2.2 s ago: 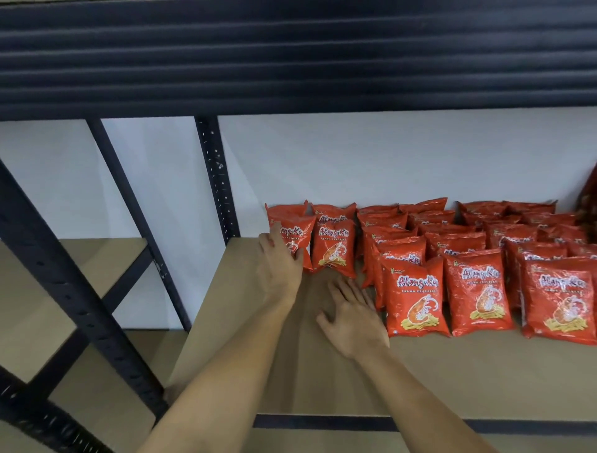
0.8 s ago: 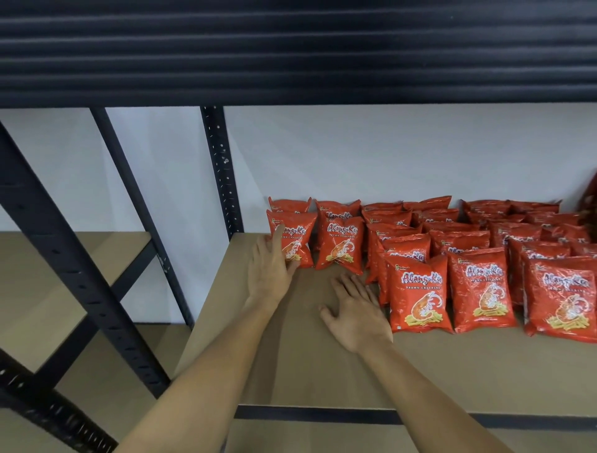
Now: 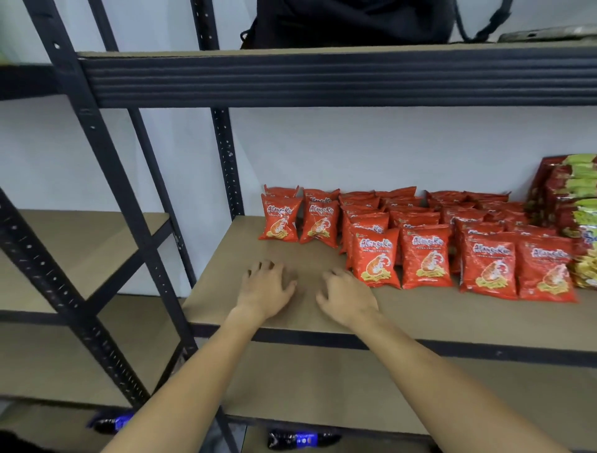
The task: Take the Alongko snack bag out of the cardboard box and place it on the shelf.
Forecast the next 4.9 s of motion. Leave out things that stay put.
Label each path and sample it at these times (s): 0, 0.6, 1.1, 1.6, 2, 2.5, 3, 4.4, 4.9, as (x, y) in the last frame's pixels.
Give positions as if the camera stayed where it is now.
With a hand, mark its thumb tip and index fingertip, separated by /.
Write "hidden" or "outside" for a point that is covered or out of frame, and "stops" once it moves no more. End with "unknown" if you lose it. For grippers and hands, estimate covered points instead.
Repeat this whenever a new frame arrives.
left hand: (295, 279)/(283, 268) (437, 394)/(414, 361) outside outside outside outside outside outside outside/(390, 403)
right hand: (319, 289)/(323, 278) (498, 402)/(481, 371) outside outside outside outside outside outside (492, 450)/(479, 402)

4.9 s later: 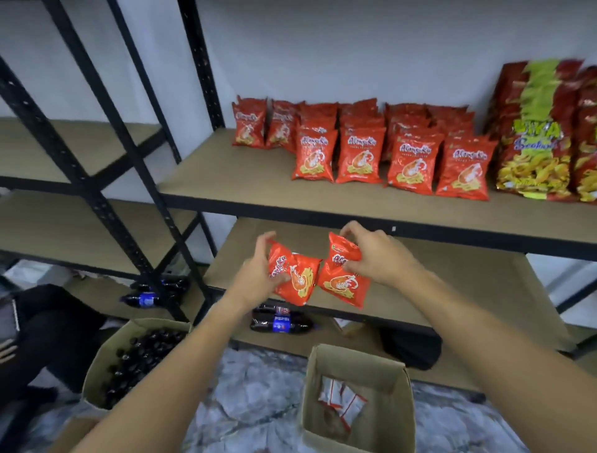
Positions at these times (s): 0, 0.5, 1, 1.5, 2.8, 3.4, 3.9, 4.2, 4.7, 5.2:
red Alongko snack bag: (294, 276) (224, 166) (220, 164) (226, 167) (229, 146) (244, 135) (247, 134) (240, 130) (243, 131) (235, 130)
red Alongko snack bag: (344, 272) (286, 170) (268, 174) (268, 174) (266, 143) (279, 137) (277, 135) (279, 136) (282, 137) (280, 142)
left hand: (292, 277)/(278, 236) (217, 162)/(215, 128) (215, 152)/(234, 133) (234, 163)/(236, 144) (232, 155)/(229, 118) (244, 150)/(240, 115) (248, 149)/(242, 110) (247, 128)/(241, 108) (249, 131)/(243, 110) (235, 129)/(237, 112)
right hand: (341, 267)/(341, 238) (281, 161)/(279, 131) (255, 153)/(259, 136) (243, 163)/(258, 146) (256, 146)/(256, 112) (278, 148)/(275, 119) (262, 145)/(271, 110) (256, 138)/(271, 113) (260, 138)/(275, 115) (254, 130)/(262, 109)

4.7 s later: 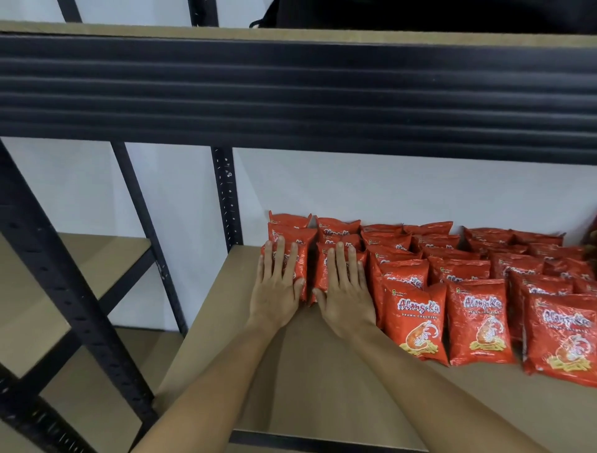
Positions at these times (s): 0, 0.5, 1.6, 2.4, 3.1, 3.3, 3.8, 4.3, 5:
left hand: (300, 275)/(290, 245) (288, 280)/(287, 253) outside outside outside outside outside outside outside
right hand: (318, 286)/(336, 252) (322, 288)/(330, 254) outside outside outside outside outside outside outside

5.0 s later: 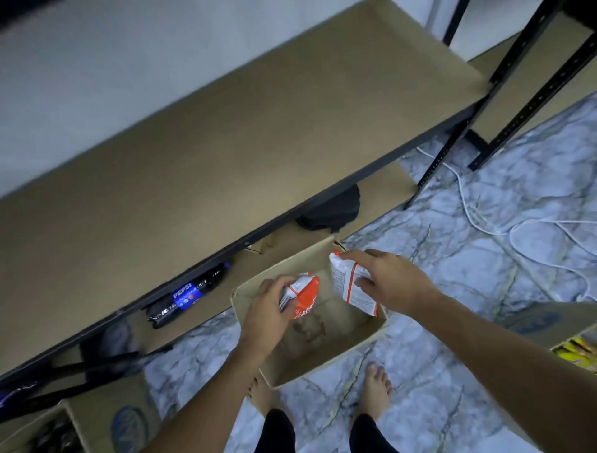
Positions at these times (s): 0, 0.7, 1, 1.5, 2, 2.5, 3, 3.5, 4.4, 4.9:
red Alongko snack bag: (300, 294) (109, 313) hidden hidden hidden outside outside outside outside outside
red Alongko snack bag: (354, 283) (161, 267) hidden hidden hidden hidden hidden outside outside outside
left hand: (294, 302)/(297, 282) (76, 344)/(41, 284) unknown
right hand: (358, 276)/(340, 248) (190, 231)/(56, 153) unknown

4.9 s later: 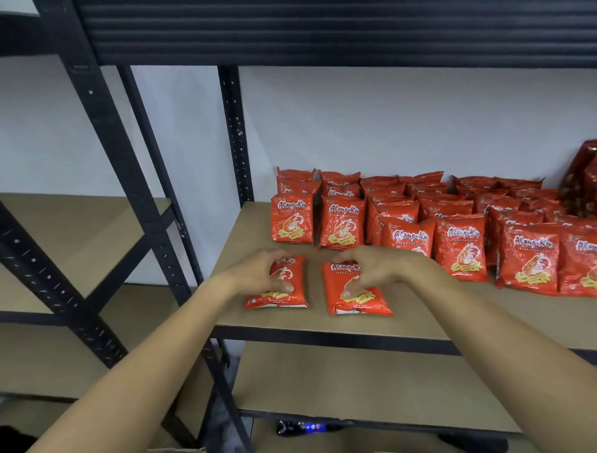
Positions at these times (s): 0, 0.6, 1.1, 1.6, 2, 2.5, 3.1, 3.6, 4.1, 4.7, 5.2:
red Alongko snack bag: (279, 282) (290, 256) (299, 232) (302, 229) (300, 229) (299, 230) stops
red Alongko snack bag: (354, 288) (343, 265) (340, 233) (340, 230) (339, 229) (340, 229) (342, 233) stops
left hand: (295, 290)/(296, 256) (300, 269)/(291, 222) (306, 253)/(302, 212) (309, 234)/(299, 203) (309, 235)/(299, 206) (308, 235)/(298, 206) (304, 236)/(299, 211) (299, 282)/(301, 264) (358, 319)/(364, 304) (463, 422)/(464, 411) outside
right hand: (342, 297)/(331, 258) (334, 270)/(331, 231) (340, 247)/(340, 213) (331, 241)/(344, 206) (328, 238)/(346, 205) (326, 236)/(347, 204) (331, 237)/(344, 212) (346, 283)/(354, 272) (405, 338)/(407, 321) (509, 439)/(503, 420) outside

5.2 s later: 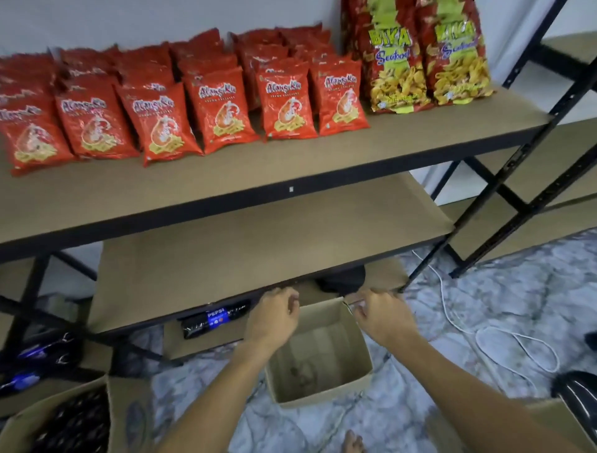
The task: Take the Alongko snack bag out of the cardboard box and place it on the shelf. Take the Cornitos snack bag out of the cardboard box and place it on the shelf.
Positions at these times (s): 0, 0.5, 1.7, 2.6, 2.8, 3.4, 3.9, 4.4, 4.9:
open plain cardboard box: (317, 353) (317, 353) (324, 351) (426, 339) (438, 334) (435, 330) (442, 326) stops
cardboard box of yellow and purple snack bags: (508, 430) (508, 430) (508, 430) (508, 430) (508, 430) (508, 430) (508, 430) outside outside
left hand: (297, 301)/(300, 296) (288, 330)/(289, 317) (272, 351)/(272, 328) (382, 339)/(380, 317) (397, 334)/(395, 314) (411, 337)/(406, 317) (445, 351)/(439, 330) (479, 408)/(476, 386) outside/(487, 422)
right hand: (358, 302)/(359, 297) (365, 324)/(364, 309) (374, 339)/(366, 317) (481, 325)/(469, 301) (493, 318)/(479, 296) (485, 323)/(481, 303) (506, 345)/(505, 326) (562, 416)/(562, 399) outside/(587, 428)

